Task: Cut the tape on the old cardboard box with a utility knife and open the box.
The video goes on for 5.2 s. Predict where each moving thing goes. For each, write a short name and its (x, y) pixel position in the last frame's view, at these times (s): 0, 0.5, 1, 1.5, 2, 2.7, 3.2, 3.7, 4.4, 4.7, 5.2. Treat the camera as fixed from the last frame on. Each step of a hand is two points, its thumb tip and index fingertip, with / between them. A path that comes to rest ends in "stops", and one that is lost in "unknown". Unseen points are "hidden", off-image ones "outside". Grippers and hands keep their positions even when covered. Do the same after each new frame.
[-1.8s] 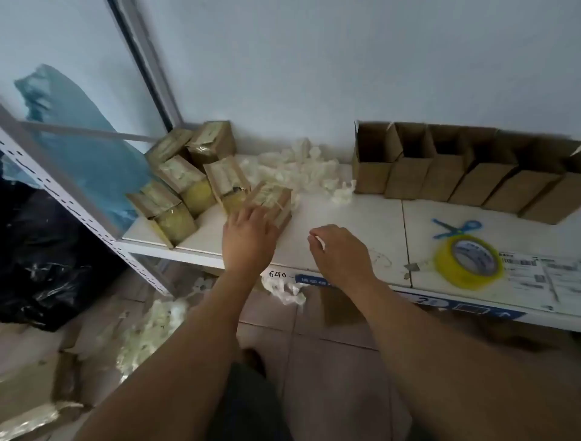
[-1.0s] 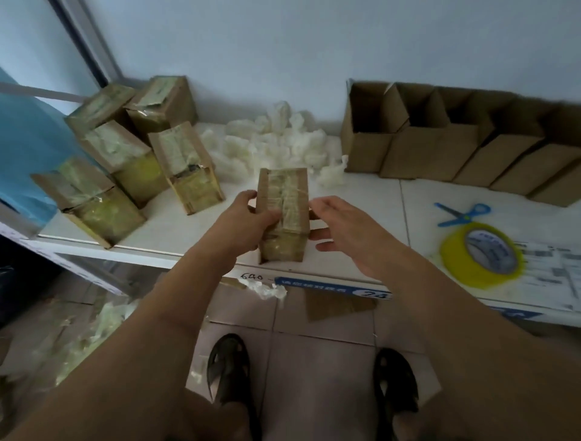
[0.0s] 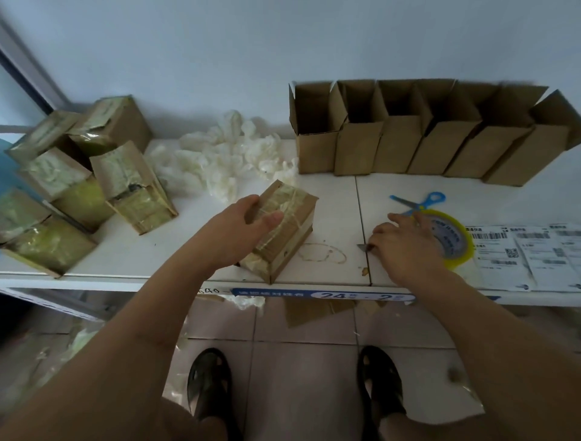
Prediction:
taped old cardboard box: (280, 229) (283, 227) (267, 235) (267, 234) (267, 227) (281, 239) (282, 235) (285, 235) (288, 236) (283, 242) (277, 241)
cream utility knife: (366, 248) (351, 221) (340, 206) (326, 216) (343, 213) (363, 206) (358, 215) (355, 210) (361, 184) (274, 187) (257, 199)
left hand: (281, 208)/(261, 192) (290, 245)/(261, 194) (245, 258)/(266, 199) (243, 255)/(267, 199) (267, 240)/(253, 195) (293, 207)/(254, 203) (280, 194)/(246, 208) (277, 192)/(245, 203) (253, 188)/(249, 202) (230, 195)/(251, 212) (217, 204)/(239, 220)
right hand: (377, 245)/(370, 241) (354, 221)/(351, 223) (337, 211)/(334, 198) (322, 216)/(317, 208) (341, 217)/(337, 208) (346, 198)/(341, 205) (343, 212)/(341, 206) (340, 210)/(337, 204) (345, 184)/(343, 181) (264, 193)/(262, 200) (251, 202)/(248, 207)

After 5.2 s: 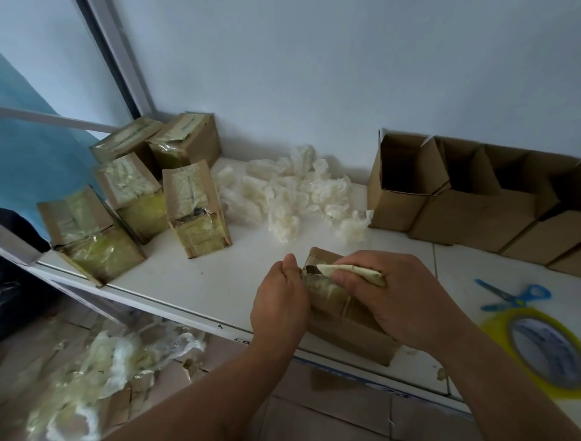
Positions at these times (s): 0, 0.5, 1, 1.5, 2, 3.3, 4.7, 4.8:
taped old cardboard box: (343, 311) (354, 314) (361, 308) (377, 315) (343, 304) (350, 317) (334, 304) (332, 302)
cream utility knife: (347, 272) (364, 279) (447, 316) (529, 344) (491, 362) hidden (482, 378) hidden
left hand: (284, 252)/(300, 272) (300, 273)/(313, 276) (300, 271)/(310, 278) (321, 267)/(327, 285) (304, 246)/(304, 263) (347, 276)/(327, 271) (306, 252)/(322, 245) (294, 255)/(311, 246)
right hand: (335, 271)/(326, 273) (351, 277)/(344, 281) (424, 309)/(419, 323) (497, 333)/(492, 349) (479, 343)/(474, 345) (374, 307)/(367, 284) (320, 285)/(353, 275) (327, 279)/(354, 273)

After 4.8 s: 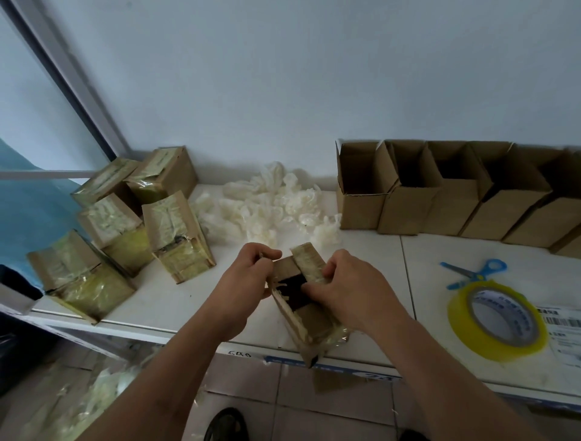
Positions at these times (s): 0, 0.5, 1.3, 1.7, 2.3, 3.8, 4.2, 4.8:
taped old cardboard box: (307, 303) (310, 299) (311, 304) (314, 299) (325, 311) (332, 310) (332, 315) (315, 305)
cream utility knife: hidden hidden hidden hidden (424, 335) (412, 320) (439, 330) (439, 330)
left hand: (268, 266)/(282, 256) (263, 250)/(277, 252) (311, 274)/(277, 251) (308, 294)/(267, 239) (343, 310)/(335, 270) (354, 289)/(339, 259) (360, 289)/(342, 264) (320, 244)/(309, 253)
right hand: (299, 283)/(324, 274) (329, 265)/(335, 268) (324, 273)/(331, 285) (331, 281)/(335, 268) (428, 341)/(434, 348) (413, 320)/(434, 342) (341, 317)/(354, 282) (334, 324)/(355, 249)

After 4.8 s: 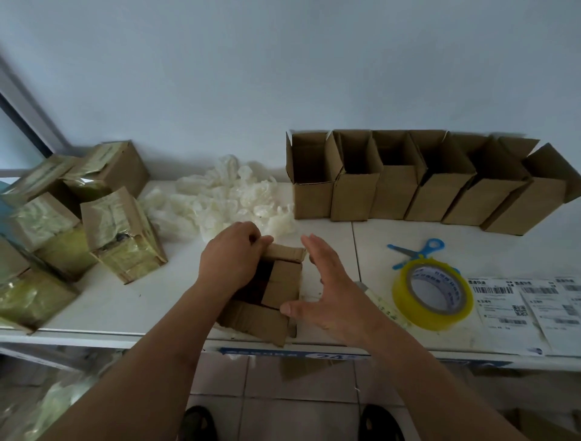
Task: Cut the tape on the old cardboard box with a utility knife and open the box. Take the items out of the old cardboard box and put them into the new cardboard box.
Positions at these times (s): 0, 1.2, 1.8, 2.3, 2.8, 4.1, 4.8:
taped old cardboard box: (263, 293) (238, 291) (215, 292) (185, 265) (162, 252) (159, 257) (169, 257)
new brown cardboard box: (311, 176) (311, 176) (311, 176) (311, 176) (311, 176) (316, 247) (295, 257)
small orange product box: hidden (244, 296) (214, 289) (188, 269) hidden (169, 266) hidden
left hand: (268, 232)/(259, 242) (209, 250)/(219, 248) (199, 234)/(205, 218) (165, 217)/(169, 224) (209, 205)/(210, 204) (252, 204)/(257, 203) (180, 212)/(189, 219)
right hand: (279, 309)/(299, 236) (301, 257)/(278, 254) (253, 294)/(251, 266) (213, 288)/(220, 255) (269, 202)/(273, 217) (317, 278)/(307, 285) (252, 247)/(264, 231)

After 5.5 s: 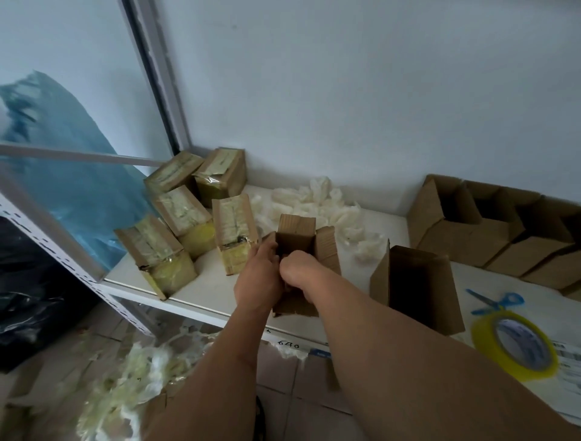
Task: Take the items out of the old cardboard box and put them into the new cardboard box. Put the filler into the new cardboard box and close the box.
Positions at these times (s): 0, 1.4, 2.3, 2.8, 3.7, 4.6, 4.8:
small orange product box: hidden (296, 259) (439, 275) (424, 296) (400, 300) (405, 301) (405, 301)
left hand: (275, 259)/(276, 241) (283, 254)/(282, 241) (370, 247)/(366, 236) (385, 267)/(387, 283) (380, 270)/(380, 287) (387, 258)/(382, 259) (385, 252)/(381, 253)
right hand: (286, 266)/(279, 277) (291, 267)/(299, 267) (452, 265)/(451, 264) (417, 289)/(424, 272) (395, 297)/(399, 283) (382, 221)/(389, 227) (365, 239)/(381, 237)

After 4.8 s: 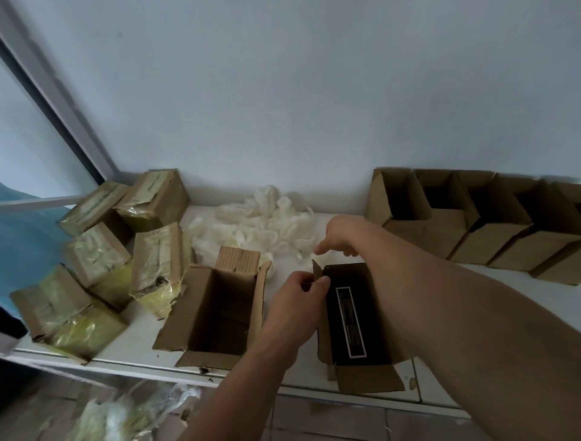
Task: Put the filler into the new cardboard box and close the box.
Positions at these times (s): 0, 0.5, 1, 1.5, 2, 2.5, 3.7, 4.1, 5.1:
small orange product box: (350, 323) (350, 323) (350, 323) (350, 323) (350, 323) (350, 323) (350, 323) (368, 334) (357, 331)
crumpled white filler wad: (296, 230) (296, 230) (335, 215) (328, 213) (356, 199) (344, 284) (342, 315) (337, 323) (337, 323)
small white filler piece: hidden hidden (321, 244) (313, 244) (290, 248) (283, 258) stops
left hand: (323, 272)/(321, 272) (312, 259)/(307, 260) (325, 265)/(319, 265) (332, 253)/(306, 207) (280, 241)/(280, 242) (323, 261)/(325, 278) (311, 274)/(317, 300) (309, 274)/(315, 297) (304, 279)/(309, 298)
right hand: (314, 251)/(333, 246) (323, 252)/(330, 249) (342, 211)/(344, 214) (332, 213)/(330, 220) (353, 202)/(346, 203) (349, 277)/(359, 285) (352, 310)/(333, 297) (367, 297)/(355, 295) (376, 340)/(351, 316)

